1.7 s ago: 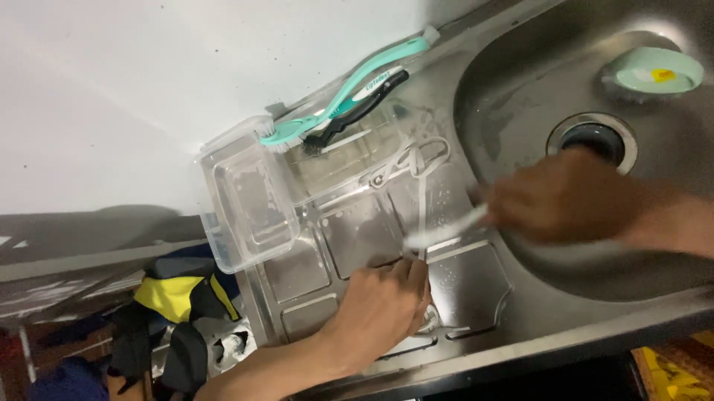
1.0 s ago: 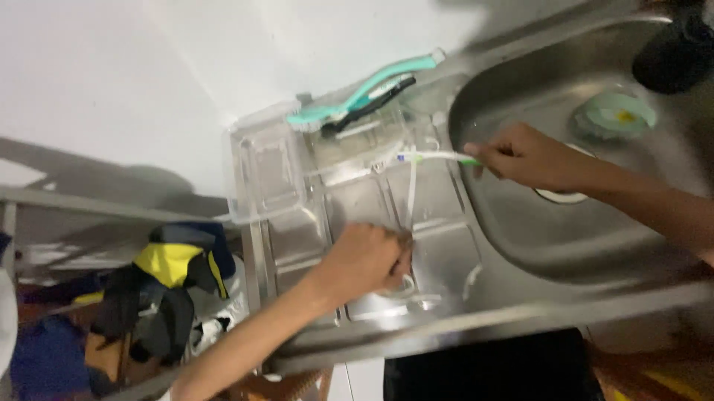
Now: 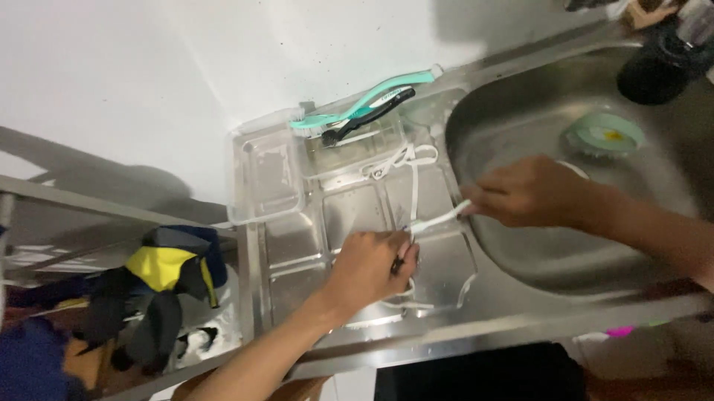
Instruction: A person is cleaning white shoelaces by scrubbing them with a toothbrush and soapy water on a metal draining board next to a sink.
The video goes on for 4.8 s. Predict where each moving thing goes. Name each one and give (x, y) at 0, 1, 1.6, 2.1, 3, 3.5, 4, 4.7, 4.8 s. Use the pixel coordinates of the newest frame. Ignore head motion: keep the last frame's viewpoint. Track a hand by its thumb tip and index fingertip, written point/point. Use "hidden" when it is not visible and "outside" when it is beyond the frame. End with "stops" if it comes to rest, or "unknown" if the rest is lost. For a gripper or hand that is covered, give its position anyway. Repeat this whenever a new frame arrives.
white and green toothbrush: (452, 214) (476, 199) (481, 160) (470, 213) (463, 231) (470, 218) (478, 185) (465, 210) (463, 208)
white shoelace: (415, 200) (432, 197) (431, 206) (428, 200) (428, 203) (426, 204) (426, 206) (426, 204) (424, 200)
left hand: (410, 249)/(396, 264) (403, 272)/(413, 272) (424, 261)/(410, 270) (420, 265)/(411, 272) (412, 267)/(404, 278) (408, 273)/(403, 287) (406, 275)/(399, 293) (409, 279)/(400, 292) (407, 281)/(397, 292)
right hand: (471, 211)/(468, 197) (523, 194)/(536, 203) (500, 167)/(510, 201) (492, 210)/(498, 197) (493, 227)/(500, 225) (502, 214)/(522, 217) (509, 188)/(538, 187) (487, 210)/(518, 208) (482, 214)/(516, 204)

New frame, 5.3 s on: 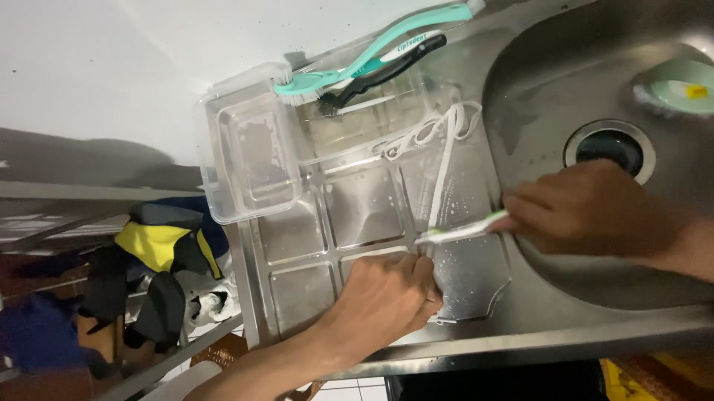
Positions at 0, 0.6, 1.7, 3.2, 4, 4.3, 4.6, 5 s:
white and green toothbrush: (477, 227) (490, 151) (480, 191) (485, 191) (482, 222) (489, 170) (486, 150) (487, 167)
white shoelace: (438, 192) (437, 200) (439, 186) (443, 209) (439, 194) (432, 200) stops
left hand: (427, 282)/(412, 286) (419, 281)/(409, 294) (424, 251)/(412, 258) (411, 252)/(410, 266) (411, 263)/(404, 274) (409, 265)/(402, 275) (410, 265)/(398, 278) (409, 269)/(396, 287)
right hand: (495, 234)/(528, 214) (515, 155)/(537, 131) (514, 194)/(531, 188) (512, 194)/(505, 164) (499, 225)/(534, 211) (505, 185)/(550, 175) (507, 151)/(541, 147) (509, 166)/(553, 156)

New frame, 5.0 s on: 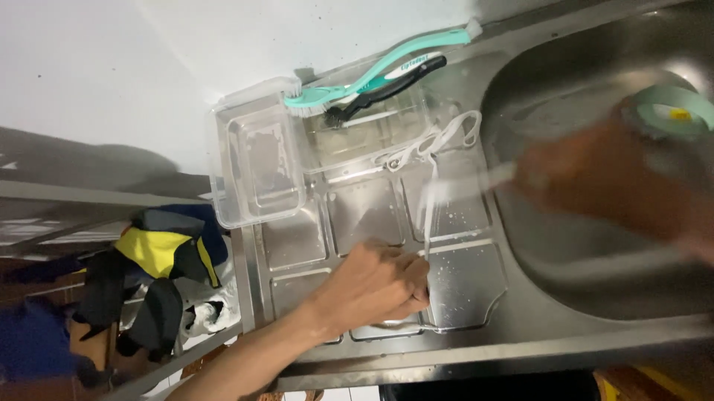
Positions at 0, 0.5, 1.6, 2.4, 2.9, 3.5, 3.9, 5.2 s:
white and green toothbrush: (482, 182) (458, 236) (491, 154) (478, 178) (470, 213) (467, 230) (468, 198) (476, 169)
right hand: (503, 181)/(544, 173) (465, 240)/(519, 226) (519, 152)/(554, 153) (501, 182)/(549, 184) (492, 220)/(533, 208) (484, 232)/(520, 220) (489, 205)/(524, 192) (499, 170)/(545, 162)

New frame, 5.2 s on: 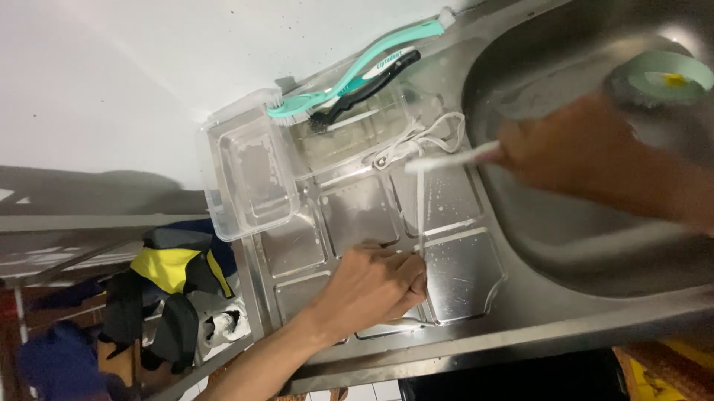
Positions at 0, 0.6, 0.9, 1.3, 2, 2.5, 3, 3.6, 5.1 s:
white and green toothbrush: (464, 157) (462, 217) (465, 199) (461, 201) (477, 148) (462, 213) (454, 226) (471, 194) (458, 196)
left hand: (408, 269)/(403, 285) (408, 262)/(401, 281) (410, 259)/(399, 280) (405, 256)/(401, 278) (405, 259)/(398, 282) (404, 264)/(401, 281) (407, 258)/(398, 281) (411, 259)/(400, 280) (404, 255)/(397, 272)
right hand: (487, 156)/(533, 143) (481, 223)/(522, 203) (503, 197)/(526, 179) (483, 213)/(529, 181) (501, 147)/(548, 143) (492, 214)/(526, 202) (471, 229)/(516, 214) (514, 200)/(518, 173) (509, 185)/(479, 180)

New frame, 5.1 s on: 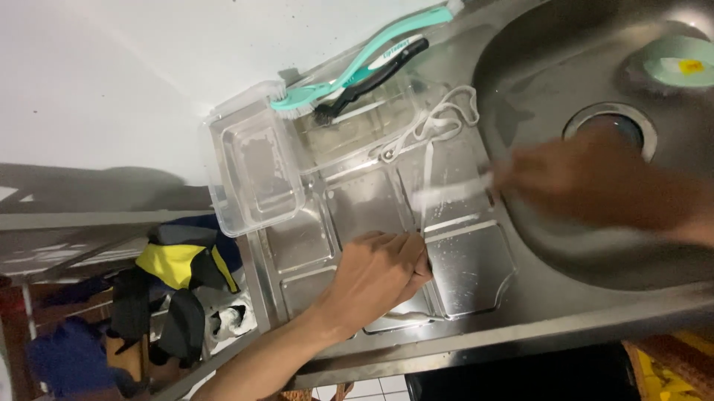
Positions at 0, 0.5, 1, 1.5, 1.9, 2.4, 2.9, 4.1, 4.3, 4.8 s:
white and green toothbrush: (466, 189) (475, 147) (462, 224) (457, 221) (459, 218) (474, 151) (568, 79) (524, 100) (481, 154) (489, 176)
white shoelace: (426, 187) (423, 192) (420, 192) (420, 191) (423, 193) (434, 193) (440, 186) (437, 191) (438, 196) (429, 205)
left hand: (413, 250)/(406, 268) (414, 254)/(407, 269) (415, 252)/(407, 269) (412, 254)/(406, 276) (405, 257)/(402, 275) (411, 259)/(405, 278) (417, 277)/(415, 285) (415, 278)/(411, 283) (416, 275)/(411, 281) (410, 264)/(403, 278)
right hand: (519, 177)/(488, 173) (530, 137)/(515, 141) (493, 230)/(494, 208) (493, 232)/(483, 194) (493, 224)/(480, 192) (510, 155)/(524, 140) (584, 83)/(630, 102) (559, 114)/(577, 103) (538, 156)/(517, 152) (533, 167)/(536, 163)

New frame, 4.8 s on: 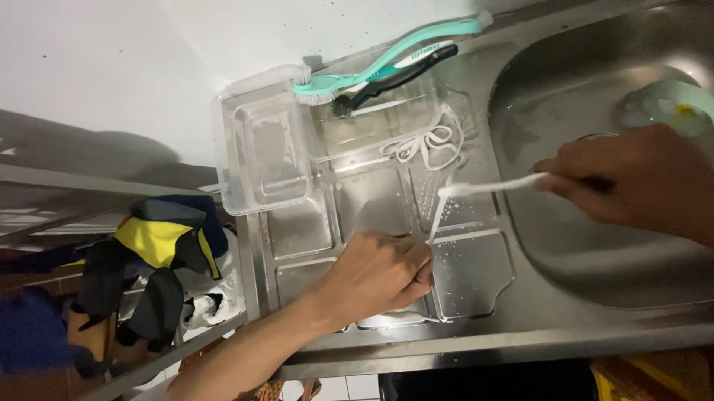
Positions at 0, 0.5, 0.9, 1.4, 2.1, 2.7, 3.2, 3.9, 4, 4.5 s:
white and green toothbrush: (500, 186) (494, 160) (472, 217) (481, 200) (470, 221) (494, 156) (477, 196) (475, 228) (478, 224) (473, 171)
white shoelace: (441, 206) (438, 200) (438, 192) (445, 191) (435, 193) (439, 197) (437, 189) (440, 195) stops
left hand: (414, 261)/(406, 275) (426, 261)/(414, 273) (420, 264)/(412, 269) (411, 262)/(409, 275) (412, 267)/(412, 269) (413, 260)/(416, 264) (414, 259)/(412, 272) stops
right hand: (544, 183)/(546, 179) (525, 163)/(535, 145) (508, 224)/(502, 199) (526, 211)/(510, 190) (516, 212)/(494, 201) (528, 156)/(544, 144) (524, 191)/(527, 185) (508, 228)/(508, 199) (518, 223)/(509, 195) (509, 180)/(522, 171)

